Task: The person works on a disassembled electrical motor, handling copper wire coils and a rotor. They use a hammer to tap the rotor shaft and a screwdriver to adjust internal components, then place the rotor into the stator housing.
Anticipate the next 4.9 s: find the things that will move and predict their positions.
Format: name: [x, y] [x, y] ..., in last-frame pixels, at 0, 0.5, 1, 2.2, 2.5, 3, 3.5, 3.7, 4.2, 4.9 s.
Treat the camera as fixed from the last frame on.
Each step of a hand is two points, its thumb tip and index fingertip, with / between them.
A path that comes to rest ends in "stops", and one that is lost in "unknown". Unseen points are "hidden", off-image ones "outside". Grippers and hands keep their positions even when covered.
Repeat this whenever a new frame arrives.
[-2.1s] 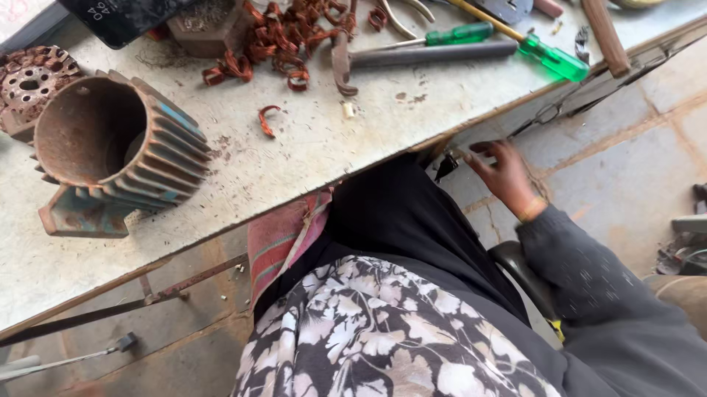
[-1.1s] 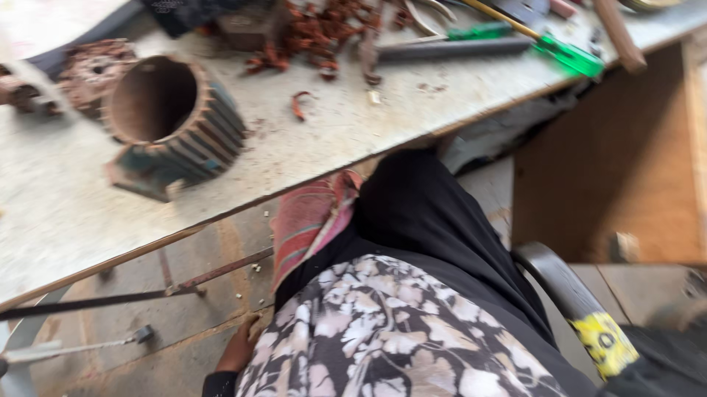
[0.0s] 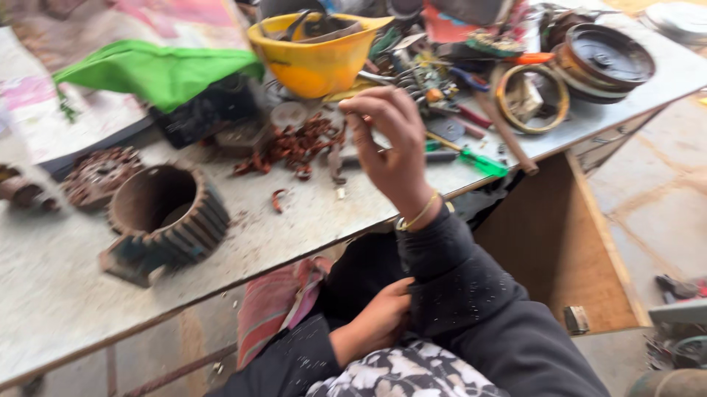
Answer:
bunch of copper wire coils: [296, 149] [296, 149] [296, 149] [296, 149] [296, 149] [296, 149] [282, 168] [288, 175] [297, 174] [297, 174]
claw hammer with dark handle: [356, 161] [356, 161] [356, 161] [392, 168] [399, 165] [412, 168] [412, 168] [412, 168] [406, 169] [406, 162]
left hand: [423, 298]/[435, 283] [391, 277]/[409, 258] [408, 267]/[433, 286] [325, 215]/[311, 180] [312, 207]/[265, 156] [305, 197]/[264, 154] [308, 203]/[259, 149] [314, 216]/[270, 158] [302, 185]/[255, 150] [265, 167]/[262, 157]
right hand: [352, 114]/[346, 107] [516, 21]/[514, 4] outside [376, 175]/[359, 157] [395, 166]/[377, 154] [348, 134]/[332, 125] [297, 168]/[295, 149] [310, 160]/[302, 145] [338, 162]/[330, 142] [332, 171]/[330, 161]

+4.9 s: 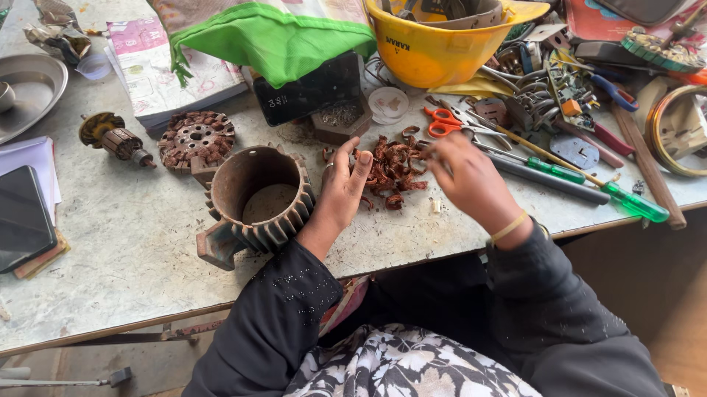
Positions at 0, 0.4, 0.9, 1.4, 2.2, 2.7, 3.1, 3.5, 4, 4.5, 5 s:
bunch of copper wire coils: [393, 165] [393, 165] [389, 165] [375, 174] [381, 168] [441, 159] [577, 248] [636, 284] [600, 246] hidden hidden
left hand: [366, 156]/[356, 140] [364, 157]/[351, 137] [360, 157]/[361, 143] [360, 170]/[344, 137] [347, 164]/[348, 144] [342, 162]/[346, 145] [343, 165]/[344, 146] [345, 175]/[339, 147] [343, 234]/[319, 205] [305, 214]/[289, 188] [290, 214]/[276, 196]
right hand: [433, 168]/[431, 157] [452, 261]/[435, 249] [381, 175]/[392, 122] [359, 207]/[359, 163] [368, 184]/[374, 165] [456, 138]/[442, 136] [615, 229]/[581, 220] [682, 273]/[654, 260] [636, 220]/[614, 213] [573, 201]/[566, 200] [549, 202]/[555, 198]

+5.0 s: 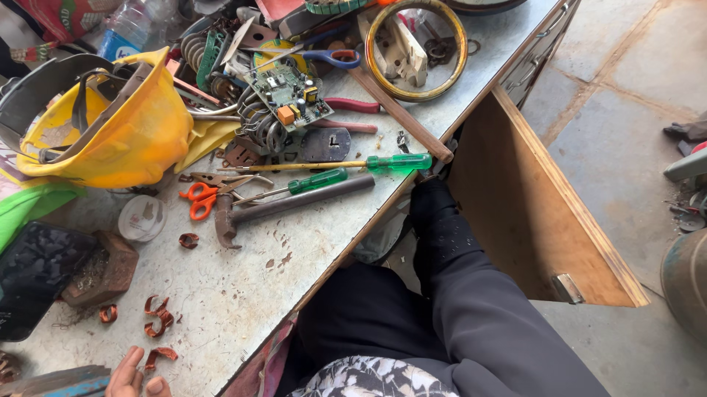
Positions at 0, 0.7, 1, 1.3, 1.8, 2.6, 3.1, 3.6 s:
few small copper wire curls: [158, 325] [158, 325] [158, 325] [158, 325] [187, 293] hidden hidden hidden
left hand: [154, 352]/[133, 341] [175, 362]/[144, 346] [183, 357]/[147, 340] [192, 347]/[153, 331] [144, 376]/[117, 346] [160, 369]/[129, 342] [161, 366]/[140, 343] [156, 375]/[142, 356]
right hand: [396, 149]/[401, 139] [402, 167]/[403, 161] [404, 194]/[403, 163] [391, 284]/[376, 264] [173, 274]/[176, 239] [164, 317]/[150, 306] [162, 300]/[154, 292] [154, 294]/[147, 286]

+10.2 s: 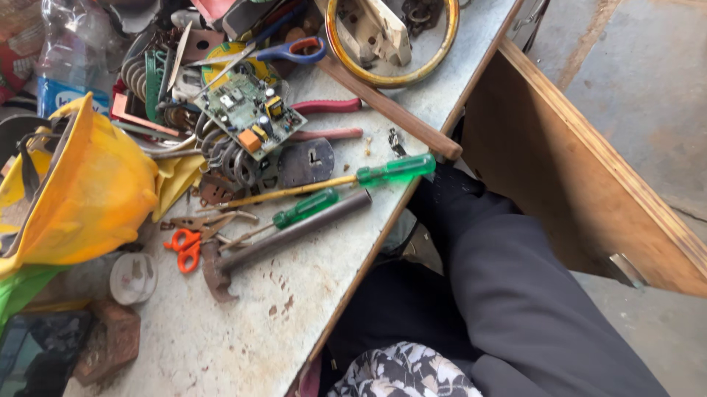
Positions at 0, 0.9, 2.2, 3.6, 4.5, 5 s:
wooden cabinet door: [580, 182] [580, 182] [580, 182] [580, 182] [488, 185] [413, 201]
left hand: [217, 370]/[198, 367] [226, 372]/[203, 365] [226, 384]/[211, 376] outside outside outside
right hand: [377, 144]/[385, 126] [437, 135]/[434, 126] [446, 134]/[445, 106] [484, 118]/[504, 113] [491, 147]/[504, 149] [391, 243]/[392, 180]

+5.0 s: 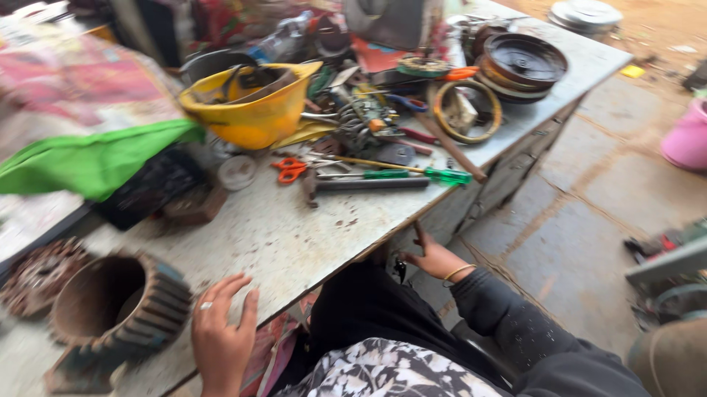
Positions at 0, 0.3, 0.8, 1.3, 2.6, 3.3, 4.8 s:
finned cylindrical stator housing: [116, 314] [116, 314] [116, 314] [117, 316] [217, 254] stops
rotor with shaft and yellowish fan disc: outside outside outside outside outside outside [274, 305]
left hand: [254, 292]/[245, 282] [253, 297]/[245, 286] [255, 306]/[249, 296] [120, 317]/[72, 321] [99, 243]/outside outside [287, 327]/[248, 280]
right hand: [399, 254]/[413, 215] [420, 268]/[419, 243] [443, 266]/[443, 248] [378, 254]/[374, 249] [317, 229]/[313, 219] [320, 226]/[318, 218] [320, 250]/[311, 223]

